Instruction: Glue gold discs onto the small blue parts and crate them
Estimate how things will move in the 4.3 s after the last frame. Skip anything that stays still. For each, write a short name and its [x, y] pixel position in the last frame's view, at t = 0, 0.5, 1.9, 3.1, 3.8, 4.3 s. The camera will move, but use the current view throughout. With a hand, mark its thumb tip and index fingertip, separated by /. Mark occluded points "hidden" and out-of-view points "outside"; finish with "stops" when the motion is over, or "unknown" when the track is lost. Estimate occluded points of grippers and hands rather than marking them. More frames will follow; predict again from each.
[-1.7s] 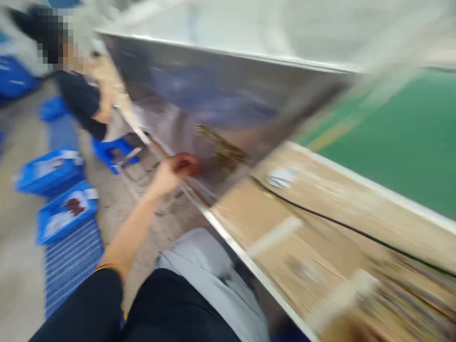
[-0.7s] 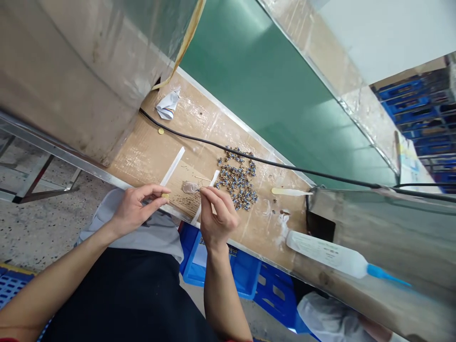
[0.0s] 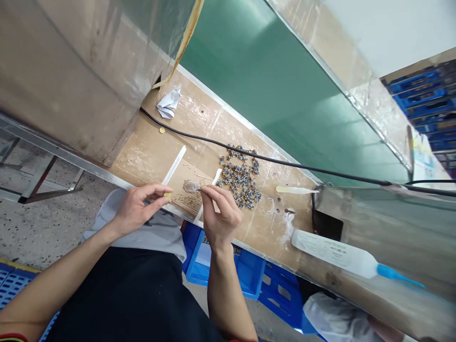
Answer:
small gold disc: [167, 195] [168, 195] [181, 209] [183, 215] [187, 221] hidden
small blue metal part: [199, 189] [198, 191] [194, 210] [188, 216] [190, 223] [189, 230]
left hand: [168, 199]/[172, 192] [169, 199]/[172, 192] [184, 214]/[187, 202] [182, 219]/[194, 209] [185, 223]/[198, 215] [183, 226]/[195, 225]
right hand: [206, 193]/[201, 189] [205, 194]/[198, 191] [199, 213]/[200, 212] [195, 221]/[192, 220] [192, 231]/[195, 232] [189, 240]/[189, 243]

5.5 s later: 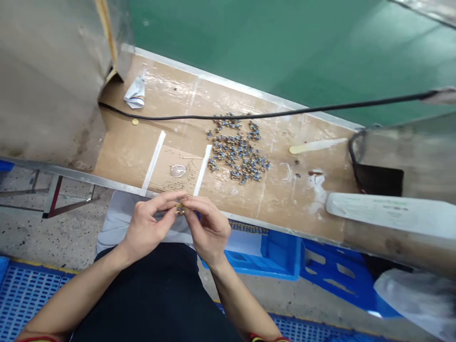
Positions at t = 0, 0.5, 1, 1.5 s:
small gold disc: [179, 206] [240, 228] hidden hidden
small blue metal part: [181, 211] [240, 229] hidden hidden
left hand: [176, 210]/[185, 195] [209, 238]/[207, 212] [201, 231]/[200, 208] [202, 232]/[202, 211]
right hand: [186, 210]/[183, 205] [241, 231]/[238, 224] [212, 220]/[215, 221] [214, 224]/[216, 223]

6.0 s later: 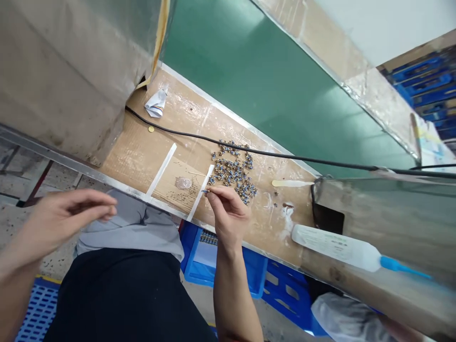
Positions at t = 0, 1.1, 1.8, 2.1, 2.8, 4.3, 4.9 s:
small gold disc: hidden [153, 192] [154, 192] [154, 192] [154, 193] [168, 210] [171, 214]
small blue metal part: [205, 191] [187, 187] [187, 187] [187, 188] [190, 187] [173, 210] [172, 212]
right hand: [209, 193]/[210, 190] [194, 190]/[188, 185] [195, 188]/[189, 187] [195, 189]/[188, 187] [198, 189]/[194, 185] [180, 213]/[177, 209] [178, 218]/[174, 214]

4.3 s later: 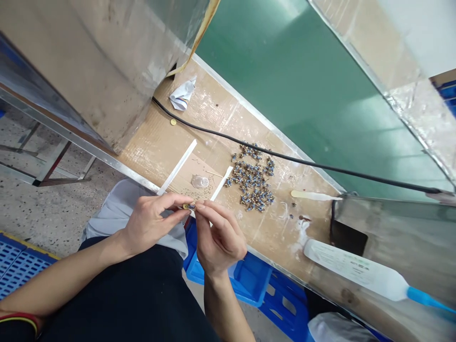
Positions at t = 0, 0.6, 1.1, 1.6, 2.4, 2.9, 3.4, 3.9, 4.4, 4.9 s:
small gold disc: [185, 206] [189, 210] [194, 214] hidden hidden hidden hidden hidden hidden hidden
small blue metal part: [192, 206] [190, 209] [196, 213] [193, 219] hidden hidden hidden hidden hidden hidden
left hand: [189, 209]/[194, 200] [189, 210]/[194, 204] [190, 213]/[202, 205] [189, 215]/[201, 212] [190, 210]/[203, 194] unknown
right hand: [197, 211]/[197, 206] [195, 216]/[195, 211] [198, 221]/[200, 221] [194, 228]/[197, 227] unknown

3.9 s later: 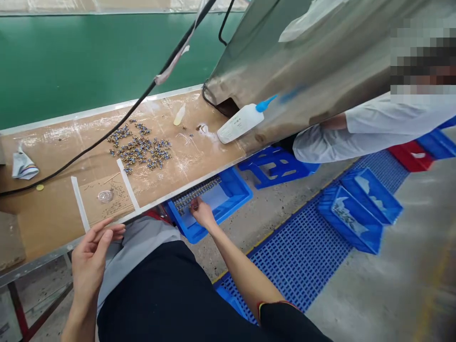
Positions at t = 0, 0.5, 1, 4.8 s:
left hand: [113, 228]/[111, 219] [115, 227]/[114, 219] [113, 230]/[113, 221] [50, 296]/[79, 251]
right hand: [187, 206]/[189, 204] [183, 207]/[187, 206] [186, 204]/[192, 207] [122, 197]/[120, 196]

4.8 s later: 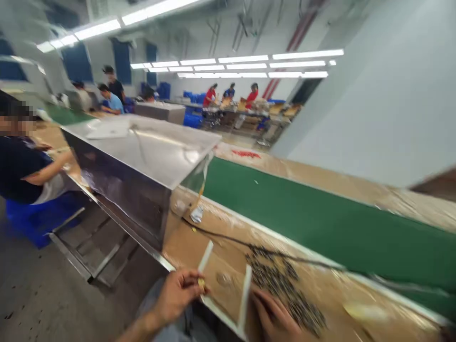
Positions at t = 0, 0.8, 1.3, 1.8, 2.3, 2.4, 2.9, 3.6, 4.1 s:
small gold disc: [202, 283] [211, 277] [208, 278] [208, 279] [207, 276] [207, 276] [207, 276] [207, 275] [210, 278]
small blue metal part: hidden [242, 279] [233, 276] [232, 275] [234, 277] [235, 277] [232, 277] [234, 278] [241, 279]
left hand: [208, 286]/[206, 280] [214, 277]/[215, 276] [210, 278]/[211, 279] [210, 280]/[209, 279] [210, 278]/[212, 276] [210, 278]/[211, 276] [210, 278]/[211, 276] [211, 277]/[210, 275] [214, 281]/[216, 278]
right hand: [252, 289]/[246, 285] [249, 288]/[244, 280] [239, 282]/[233, 274] [239, 281]/[232, 273] [240, 278]/[237, 274] [240, 278]/[236, 274] [238, 281]/[232, 274] [241, 283]/[234, 274] [247, 285]/[242, 277]

